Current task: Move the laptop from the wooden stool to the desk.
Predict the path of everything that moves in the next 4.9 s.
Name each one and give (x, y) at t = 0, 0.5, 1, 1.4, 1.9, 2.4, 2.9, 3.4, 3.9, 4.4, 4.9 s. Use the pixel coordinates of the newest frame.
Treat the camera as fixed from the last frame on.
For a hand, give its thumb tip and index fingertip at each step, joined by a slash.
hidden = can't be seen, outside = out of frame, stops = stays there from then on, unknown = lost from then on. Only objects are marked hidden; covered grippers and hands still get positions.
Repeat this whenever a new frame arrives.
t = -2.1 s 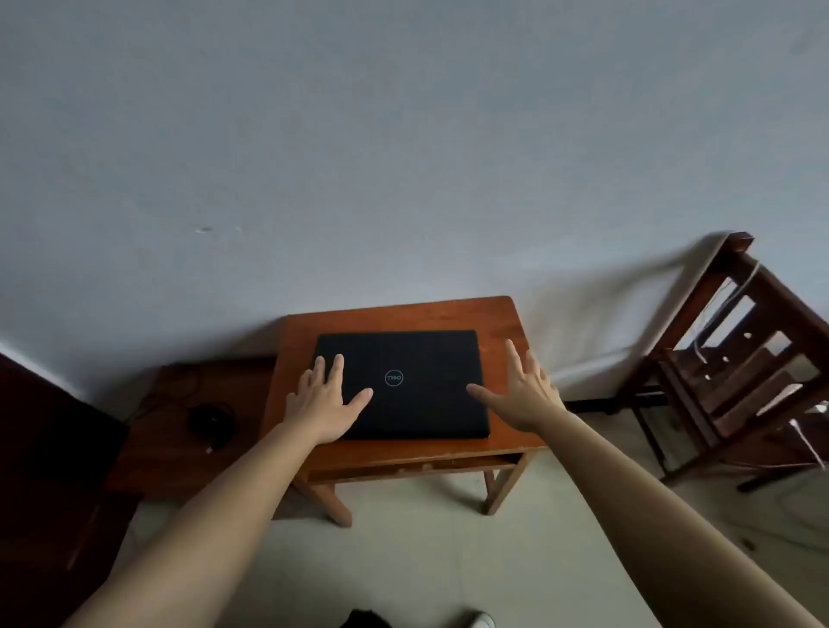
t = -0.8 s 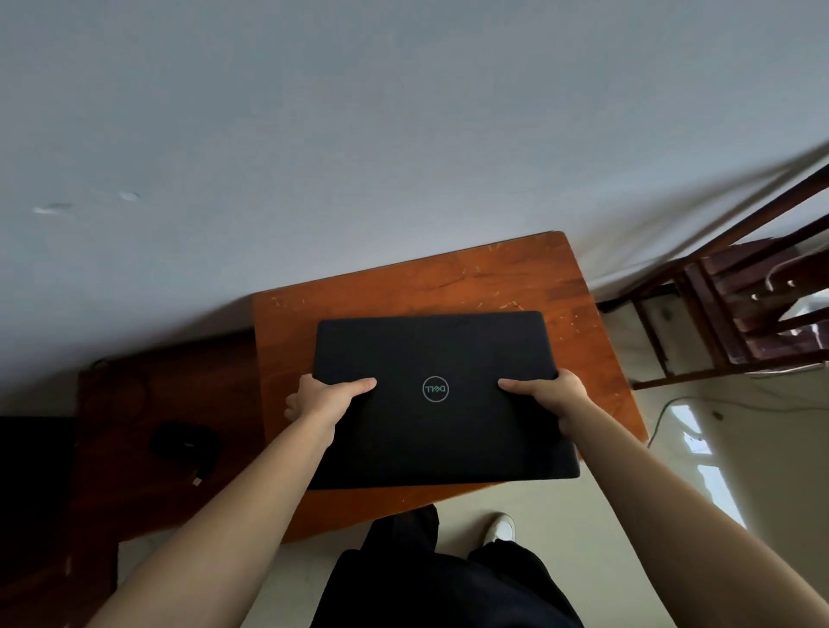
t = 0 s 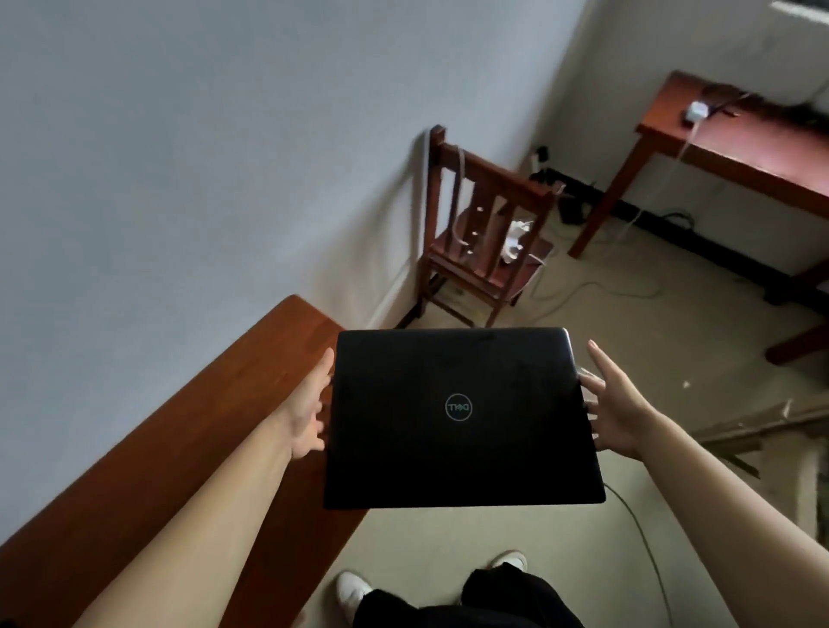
black Dell laptop: (460, 414) (659, 351) (750, 266) (820, 199) outside outside (821, 132) (809, 149) (802, 154) stops
left hand: (332, 346)/(332, 373) (563, 265)/(541, 296) (671, 190)/(663, 214) (757, 125)/(745, 154) (826, 100)/(809, 131) (792, 88)/(780, 115) (784, 99)/(798, 100) (776, 110)/(774, 128) (775, 110)/(752, 133) (776, 112)/(745, 129) (780, 94)/(762, 93)
right hand: (589, 344)/(564, 374) outside/(762, 343) outside outside outside outside outside outside outside outside outside

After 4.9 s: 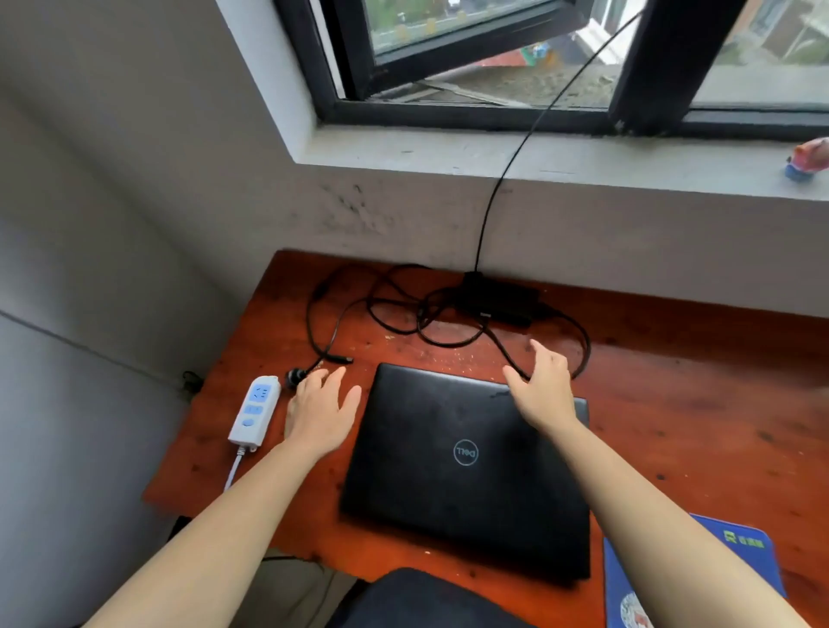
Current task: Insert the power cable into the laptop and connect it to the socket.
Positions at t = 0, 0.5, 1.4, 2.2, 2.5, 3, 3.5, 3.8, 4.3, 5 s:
left hand: (353, 384)/(339, 366) (344, 392)/(338, 365) (348, 375)/(353, 369) (350, 377)/(360, 370) (347, 384)/(358, 376) (350, 379)/(359, 372) (355, 375)/(363, 368) (355, 371)/(365, 366) (354, 380)/(362, 375) (356, 374)/(370, 370)
right hand: (507, 370)/(535, 345) (415, 400)/(445, 363) (365, 405)/(417, 366) (362, 407)/(417, 367) (362, 406)/(417, 367) (360, 406)/(417, 367) (361, 405)/(416, 366) (361, 405)/(417, 366) (366, 408)/(418, 369) (368, 407)/(419, 367)

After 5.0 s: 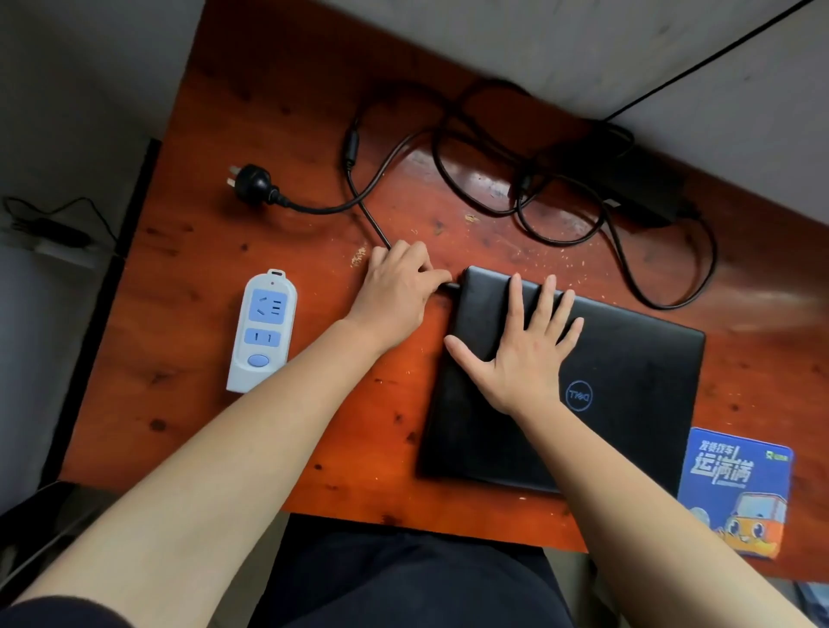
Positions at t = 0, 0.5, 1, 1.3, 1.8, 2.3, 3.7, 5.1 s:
black power cable with adapter: (505, 179) (516, 177) (516, 177) (516, 177) (515, 189) (531, 197) (557, 223) (550, 216)
small white and blue power strip: (262, 333) (262, 333) (262, 333) (262, 333) (261, 352) (268, 369) (313, 378) (345, 355)
left hand: (425, 281)/(443, 274) (356, 284)/(382, 239) (281, 259)/(210, 232) (307, 340)/(228, 266) (309, 347)/(232, 266) (286, 399)/(259, 346) (333, 406)/(300, 341) (340, 395)/(349, 314)
right hand: (450, 335)/(520, 278) (455, 336)/(519, 274) (452, 330)/(516, 271) (376, 280)/(359, 197) (371, 309)/(352, 269) (375, 327)/(361, 325) (366, 386)/(383, 352) (377, 357)/(398, 348)

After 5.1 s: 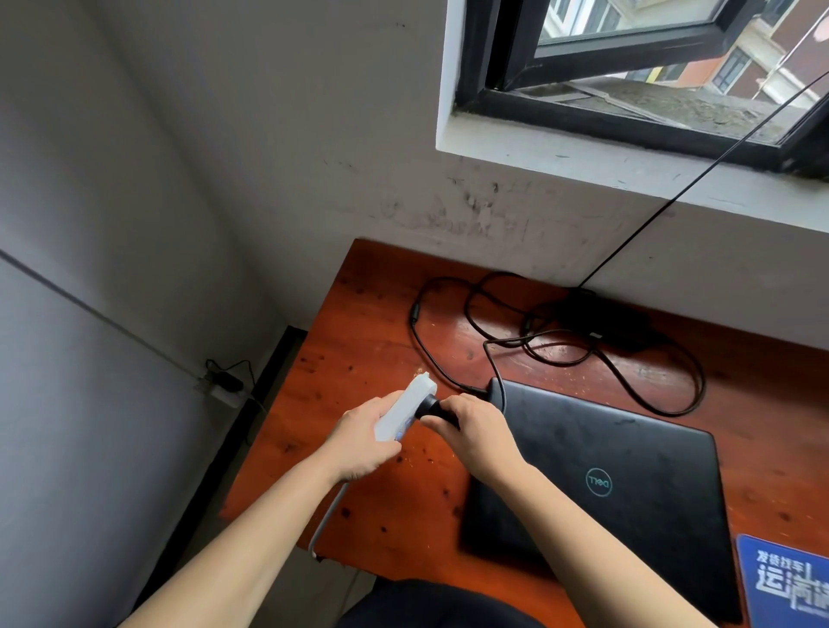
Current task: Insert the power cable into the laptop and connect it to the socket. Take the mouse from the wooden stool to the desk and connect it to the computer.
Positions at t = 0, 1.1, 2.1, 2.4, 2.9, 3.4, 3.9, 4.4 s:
small white and blue power strip: (405, 408) (353, 388) (370, 592) outside hidden hidden hidden hidden
left hand: (402, 438)/(409, 388) (352, 422)/(346, 377) outside unknown
right hand: (425, 414)/(439, 416) (475, 472)/(498, 421) (283, 542)/(272, 428) unknown

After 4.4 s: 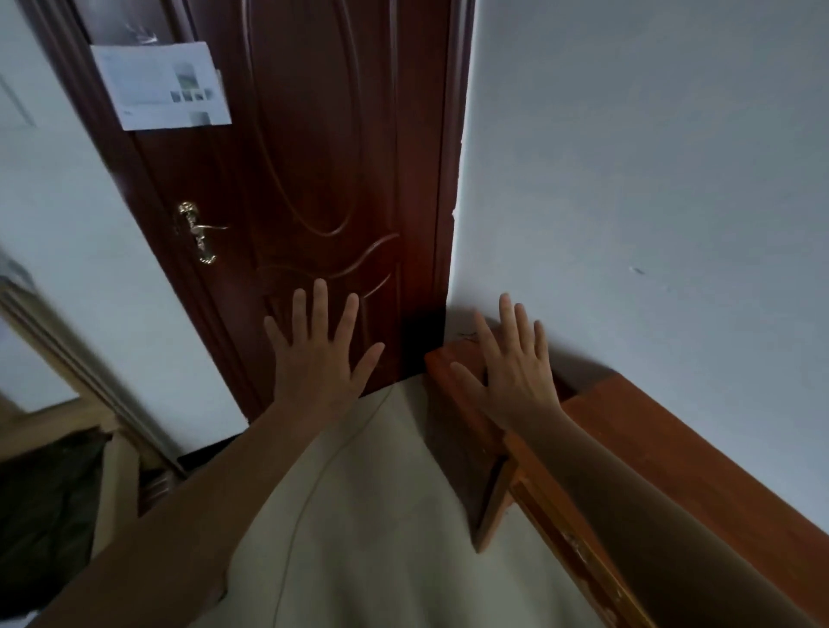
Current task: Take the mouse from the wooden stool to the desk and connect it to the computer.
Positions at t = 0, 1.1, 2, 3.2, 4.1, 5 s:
black wired mouse: hidden (494, 376) (494, 376) (455, 367) (540, 257) (490, 231)
left hand: (376, 343)/(348, 300) (482, 298)/(492, 286) (459, 356)/(465, 349) (452, 375)/(463, 361) (528, 257)/(550, 245) (487, 238)/(496, 215)
right hand: (456, 361)/(478, 310) (533, 338)/(564, 329) (489, 395)/(511, 407) (493, 401)/(497, 406) (599, 371)/(600, 362) (548, 304)/(548, 305)

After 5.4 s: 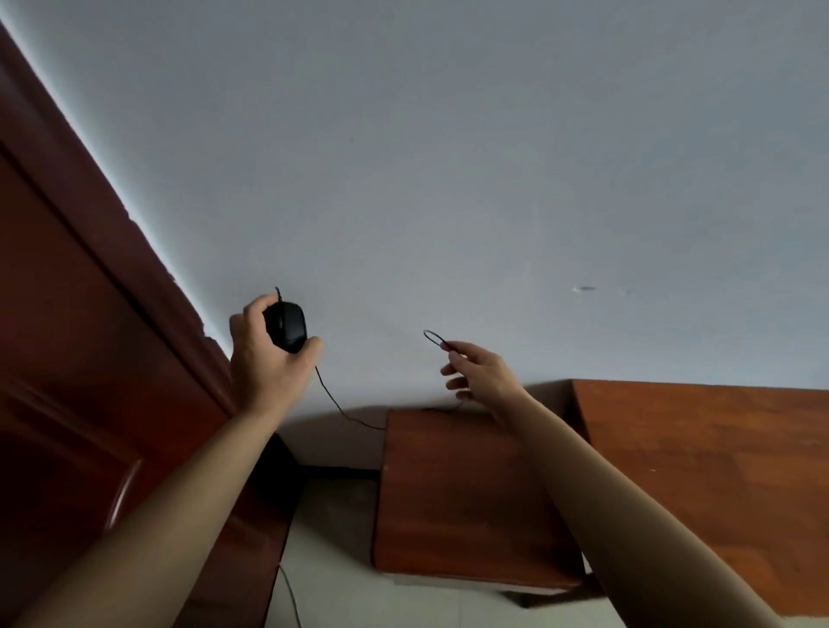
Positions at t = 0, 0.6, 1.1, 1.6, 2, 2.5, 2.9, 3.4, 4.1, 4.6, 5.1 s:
black wired mouse: (285, 326) (267, 271) outside outside hidden hidden hidden hidden hidden hidden hidden
left hand: (313, 340)/(280, 300) (308, 288)/(246, 231) outside outside unknown
right hand: (452, 356)/(440, 350) (558, 210)/(542, 192) unknown

